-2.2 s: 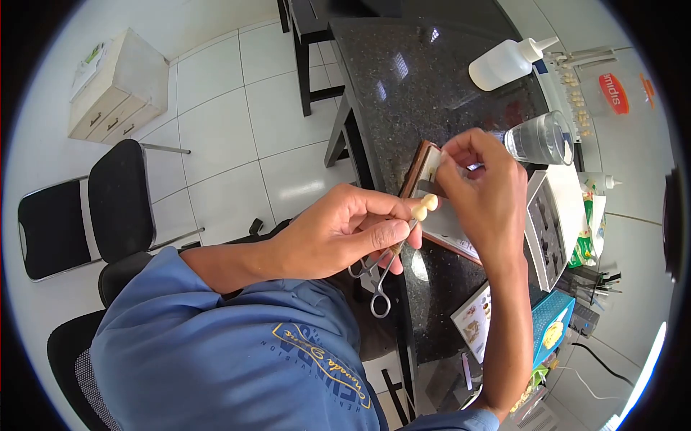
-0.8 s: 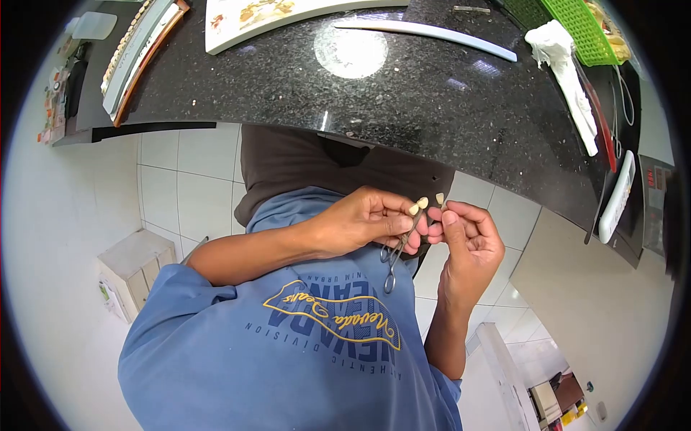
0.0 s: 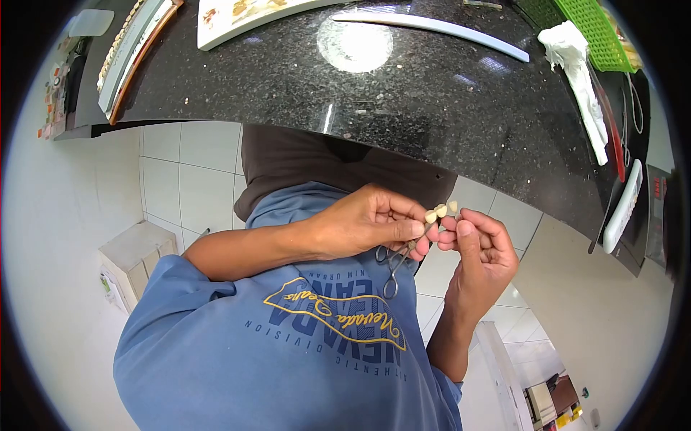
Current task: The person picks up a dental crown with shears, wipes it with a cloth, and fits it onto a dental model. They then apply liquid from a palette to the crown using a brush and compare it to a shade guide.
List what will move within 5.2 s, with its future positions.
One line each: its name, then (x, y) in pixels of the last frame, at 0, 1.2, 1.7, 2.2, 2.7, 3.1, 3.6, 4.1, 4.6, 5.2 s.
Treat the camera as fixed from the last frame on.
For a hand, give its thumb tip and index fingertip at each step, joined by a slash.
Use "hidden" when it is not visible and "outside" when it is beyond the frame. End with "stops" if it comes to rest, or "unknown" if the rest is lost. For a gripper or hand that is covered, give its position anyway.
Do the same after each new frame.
metal forceps with dental crown: (418, 239) (236, 189) (244, 152) (248, 151) (258, 153) (257, 153) (259, 153) (257, 154) (259, 154) (257, 138)
tooth shade guide tab: (455, 214) outside stops
dark fine-tipped brush: outside outside outside (476, 137) (442, 140) (466, 141) (452, 159) (451, 151) (447, 154) (458, 169)
left hand: (424, 227)/(432, 237) (230, 174)/(247, 162) (231, 135)/(258, 136) (237, 136)/(259, 125) (248, 146)/(263, 127) (247, 148)/(263, 129) (248, 151)/(264, 129) (247, 151)/(264, 128) (247, 150)/(264, 130) (247, 158)/(259, 142)

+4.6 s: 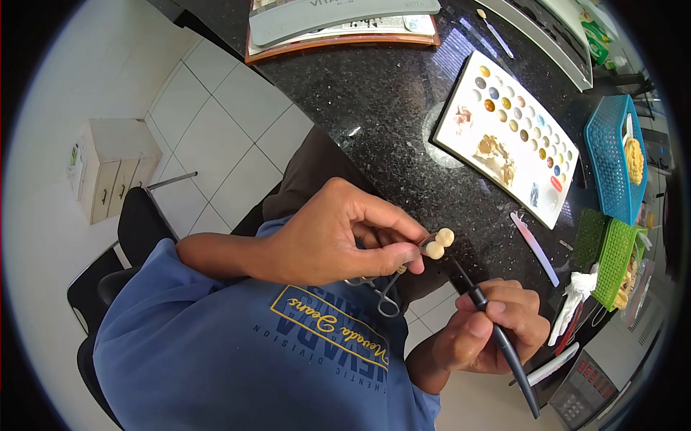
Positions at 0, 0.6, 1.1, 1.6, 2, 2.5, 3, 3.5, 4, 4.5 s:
metal forceps with dental crown: (408, 262) (423, 259) (407, 259) (377, 238) (385, 237) (387, 239) (386, 239) (387, 242) (386, 229) (390, 235)
dark fine-tipped brush: (497, 331) (492, 338) (638, 250) (575, 71) (557, 61) (549, 59) (545, 56) (544, 53) (624, 95) (493, 302)
left hand: (403, 254)/(420, 244) (410, 270)/(417, 257) (398, 266)/(409, 251) (374, 240)/(393, 222) (368, 239)/(392, 223) (370, 238)/(386, 229) (369, 243)/(391, 224) (365, 239)/(388, 230) (384, 234)/(388, 220) (391, 232)/(393, 223)
right hand: (475, 316)/(499, 308) (464, 325)/(494, 318) (614, 236)/(613, 217) (552, 100)/(551, 98) (540, 86)/(544, 106) (535, 90)/(538, 103) (532, 87)/(538, 105) (534, 85)/(540, 104) (633, 162)/(626, 155) (461, 291)/(505, 283)

